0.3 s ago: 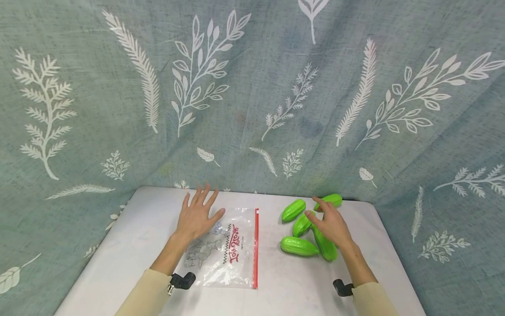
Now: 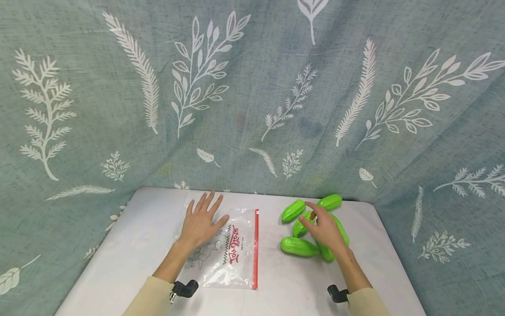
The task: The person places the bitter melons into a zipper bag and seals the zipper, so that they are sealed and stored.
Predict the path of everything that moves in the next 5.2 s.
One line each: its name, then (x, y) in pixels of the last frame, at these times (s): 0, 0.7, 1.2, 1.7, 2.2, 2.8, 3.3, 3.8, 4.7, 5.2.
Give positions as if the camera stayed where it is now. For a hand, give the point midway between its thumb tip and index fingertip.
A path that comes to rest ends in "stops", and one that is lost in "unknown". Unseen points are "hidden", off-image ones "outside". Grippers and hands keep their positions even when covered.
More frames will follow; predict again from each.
left hand: (215, 205) (223, 215) (227, 220) (232, 226) (236, 233) (237, 238) unknown
right hand: (292, 209) (279, 217) (270, 219) (261, 223) (255, 227) (251, 231) (249, 231) (247, 232) (245, 238) (244, 239)

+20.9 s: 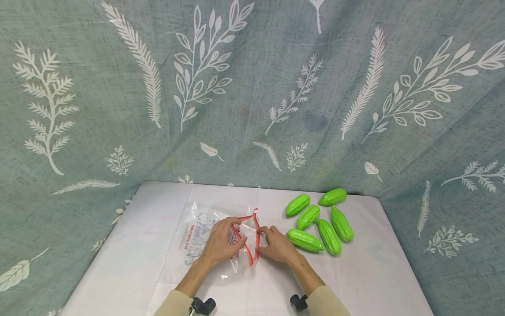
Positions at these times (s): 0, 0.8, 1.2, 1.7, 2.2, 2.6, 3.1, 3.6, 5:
right hand: (247, 239) (248, 240) (248, 239) (248, 239) (249, 238) (251, 237) (260, 233) (276, 228) (287, 234)

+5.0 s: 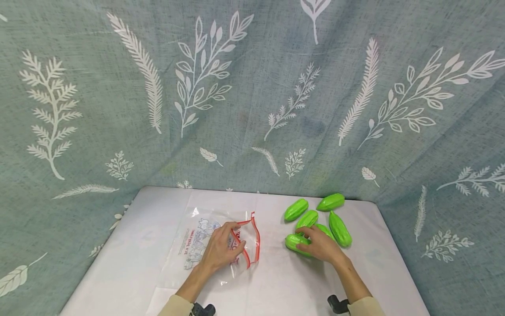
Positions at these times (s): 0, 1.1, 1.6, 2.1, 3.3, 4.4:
green bitter melon: (303, 246) (304, 246) (303, 246) (302, 246) (293, 242) (275, 238)
right hand: (286, 238) (287, 239) (287, 239) (285, 240) (279, 232) (265, 226)

